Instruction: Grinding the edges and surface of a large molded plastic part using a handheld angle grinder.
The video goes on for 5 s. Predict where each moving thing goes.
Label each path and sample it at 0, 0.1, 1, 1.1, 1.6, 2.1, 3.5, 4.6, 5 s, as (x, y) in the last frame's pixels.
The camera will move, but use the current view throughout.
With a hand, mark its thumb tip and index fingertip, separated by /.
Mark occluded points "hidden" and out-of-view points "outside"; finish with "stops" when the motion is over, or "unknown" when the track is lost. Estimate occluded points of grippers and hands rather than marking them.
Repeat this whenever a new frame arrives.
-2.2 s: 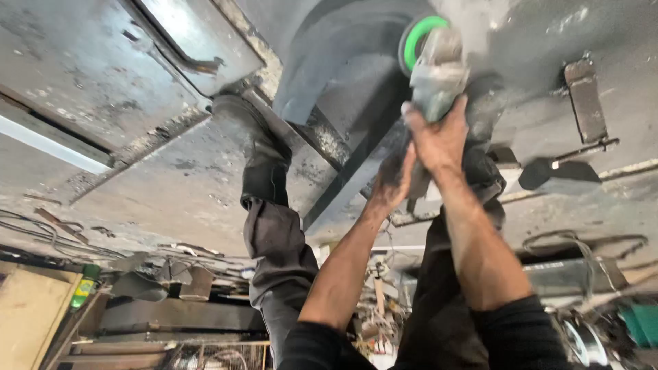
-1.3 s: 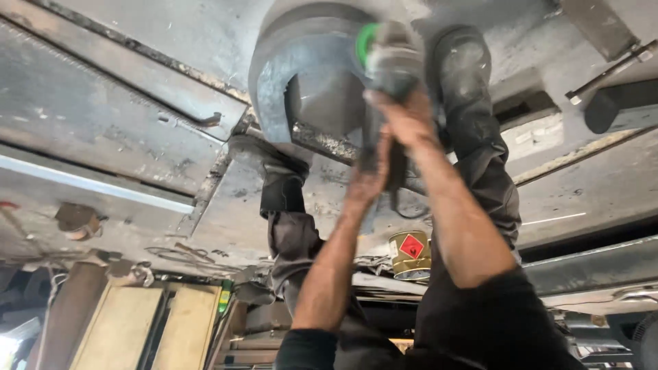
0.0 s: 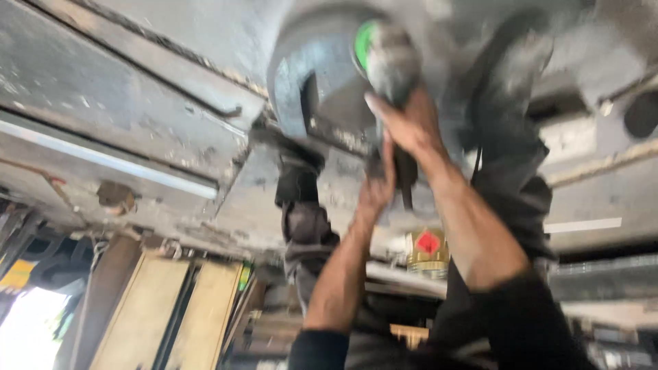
angle grinder with green disc: (392, 84) (396, 82) (381, 105) (359, 92) (388, 99) (413, 104) (430, 118) (423, 84) (418, 74)
left hand: (401, 163)/(400, 144) (394, 172)/(394, 149) (362, 155)/(363, 145) (355, 159)/(355, 141) (364, 155)/(359, 148) (403, 159)/(387, 161) (405, 166)/(396, 169) (415, 143)/(406, 130) (419, 131)/(412, 115)
right hand: (370, 102)/(399, 83) (375, 96)/(402, 81) (350, 118)/(393, 96) (341, 113)/(390, 95) (365, 113)/(406, 96) (397, 115)/(411, 103) (418, 123)/(419, 118) (404, 93)/(424, 81) (394, 90)/(418, 80)

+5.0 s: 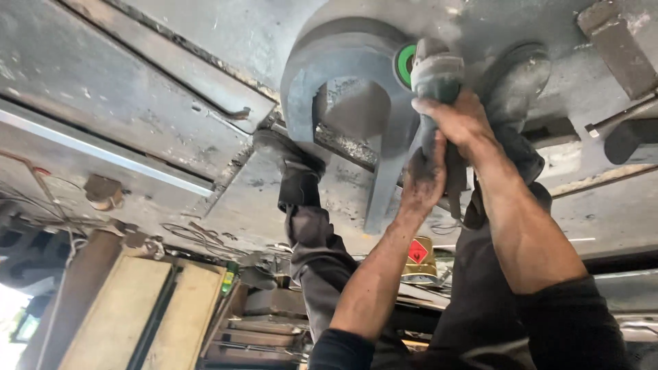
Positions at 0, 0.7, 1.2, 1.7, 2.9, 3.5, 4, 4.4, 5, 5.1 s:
angle grinder with green disc: (438, 90) (404, 63) (369, 68) (331, 69) (294, 90) (284, 90) (285, 89) (298, 71) (354, 51) (384, 46)
left hand: (433, 144)/(427, 128) (406, 111)/(425, 108) (367, 107)/(408, 102) (329, 110)/(377, 102) (300, 125)/(340, 102) (287, 134)/(319, 106) (304, 139)/(336, 108) (317, 135)/(363, 111) (360, 108)/(403, 99) (397, 96)/(440, 124)
right hand: (417, 104)/(438, 96) (378, 83)/(409, 62) (345, 87)/(380, 64) (318, 96)/(353, 57) (294, 114)/(308, 71) (286, 113)/(299, 84) (282, 117)/(289, 88) (286, 98)/(309, 73) (336, 80)/(378, 35) (350, 77)/(398, 38)

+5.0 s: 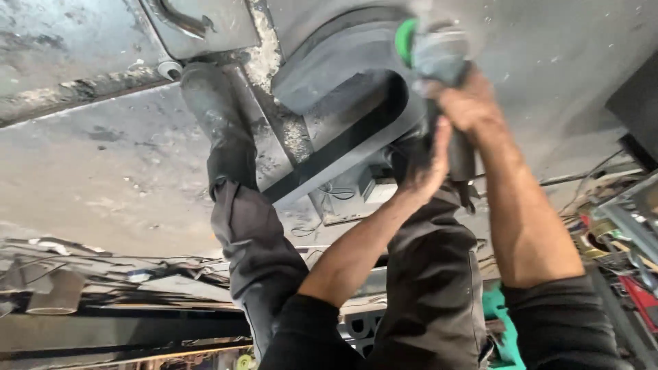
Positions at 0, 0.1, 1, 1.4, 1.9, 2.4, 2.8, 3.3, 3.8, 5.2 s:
angle grinder with green disc: (444, 72) (463, 83) (370, 85) (458, 93) (465, 104) (468, 109) (430, 86) (449, 100) (454, 126) (401, 86)
left hand: (439, 127)/(447, 131) (453, 129)/(452, 162) (430, 127)/(420, 117) (452, 137)/(441, 149) (458, 146)/(439, 155) (468, 145)/(440, 141) (416, 127)/(412, 140) (445, 135)/(421, 147) (446, 180)/(434, 159) (397, 143)/(396, 126)
right hand: (421, 88)/(458, 70) (440, 94)/(473, 83) (368, 103)/(413, 62) (448, 101)/(464, 90) (457, 112)/(464, 99) (457, 113)/(453, 107) (432, 97)/(425, 97) (447, 104)/(441, 100) (440, 128)/(434, 123) (378, 101)/(426, 74)

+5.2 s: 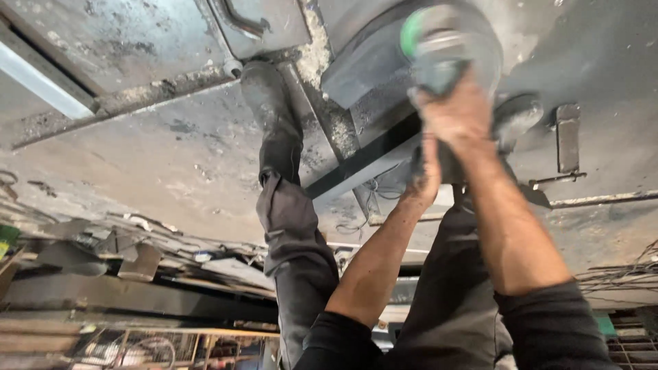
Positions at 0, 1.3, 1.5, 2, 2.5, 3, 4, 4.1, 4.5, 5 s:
angle grinder with green disc: (442, 78) (437, 75) (454, 73) (497, 145) (630, 169) (614, 76) (507, 68) (519, 75) (512, 60) (512, 93)
large gray hook-shaped plastic part: (405, 77) (405, 77) (405, 77) (405, 77) (452, 102) (454, 83) (467, 93) (468, 95) (463, 68) (444, 115)
left hand: (437, 139)/(439, 122) (421, 130)/(421, 124) (450, 130)/(442, 123) (459, 193)/(449, 180) (425, 151)/(403, 133) (421, 138)/(407, 112) (433, 140)/(419, 117) (433, 136)/(418, 115) (410, 123)/(411, 108) (419, 144)/(400, 129)
right hand: (414, 93)/(468, 64) (418, 91)/(467, 69) (439, 88)/(475, 73) (490, 153)/(496, 143) (634, 174)/(621, 152) (588, 92)/(621, 54) (504, 98)/(527, 54) (510, 106)/(537, 64) (508, 86)/(535, 36) (509, 118)/(524, 82)

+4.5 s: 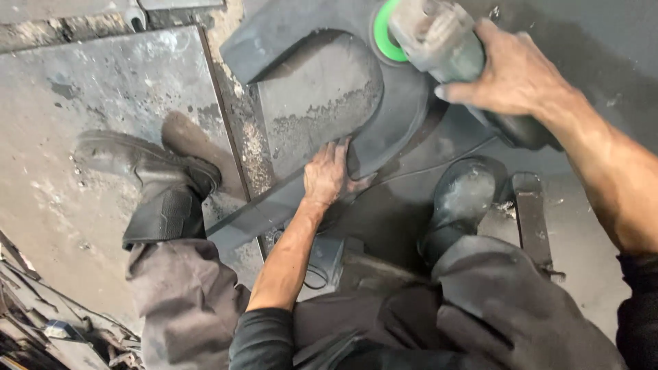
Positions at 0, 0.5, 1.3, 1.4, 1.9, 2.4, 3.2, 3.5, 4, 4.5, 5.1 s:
angle grinder with green disc: (452, 56) (461, 129) (485, 129) (487, 135) (481, 117) (497, 92) (507, 57) (536, 76) (489, 109) (466, 137) (468, 141)
large gray hook-shaped plastic part: (403, 90) (380, 132) (393, 117) (397, 113) (396, 100) (403, 88) (409, 78) (416, 78) (394, 97) (385, 106) (377, 110)
left hand: (344, 164)/(344, 137) (347, 188)/(319, 149) (323, 201)/(294, 169) (332, 192)/(300, 160) (327, 194)/(292, 162) (318, 186)/(286, 161) (315, 188)/(283, 159) (318, 192)/(285, 161) (323, 189)/(287, 162) (325, 187)/(289, 160) (332, 184)/(292, 157)
right hand: (448, 89)/(479, 31) (459, 164)/(475, 116) (471, 161)/(494, 122) (472, 164)/(500, 129) (463, 147)/(489, 105) (482, 130)/(510, 80) (491, 95)/(525, 32) (517, 111)/(548, 53) (485, 145)/(506, 90) (467, 166)/(488, 127) (467, 165)/(483, 122)

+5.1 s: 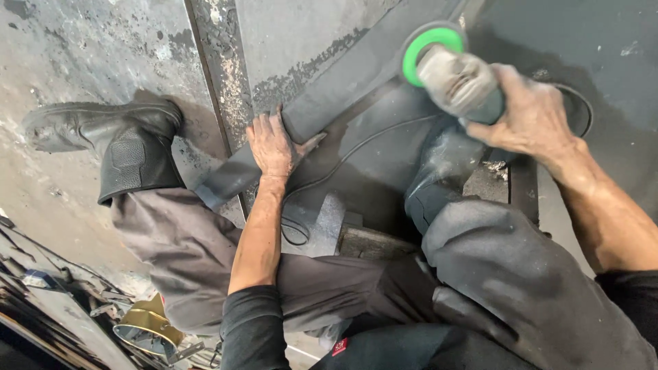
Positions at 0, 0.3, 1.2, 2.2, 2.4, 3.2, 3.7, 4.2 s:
angle grinder with green disc: (473, 95) (455, 102) (539, 88) (648, 107) outside outside outside outside
large gray hook-shaped plastic part: (375, 57) (371, 65) (385, 62) outside outside outside outside (272, 1)
left hand: (320, 138)/(276, 104) (314, 145)/(277, 105) (316, 150)/(269, 112) (344, 160)/(305, 65) (302, 148)/(268, 48) (279, 108)/(210, 71) (292, 106)/(226, 70) (298, 108)/(230, 68)
right hand: (468, 121)/(491, 72) (454, 132)/(476, 82) (515, 129)/(542, 92) (617, 124)/(617, 118) (645, 120)/(634, 124) outside (457, 12)/outside (446, 6)/outside

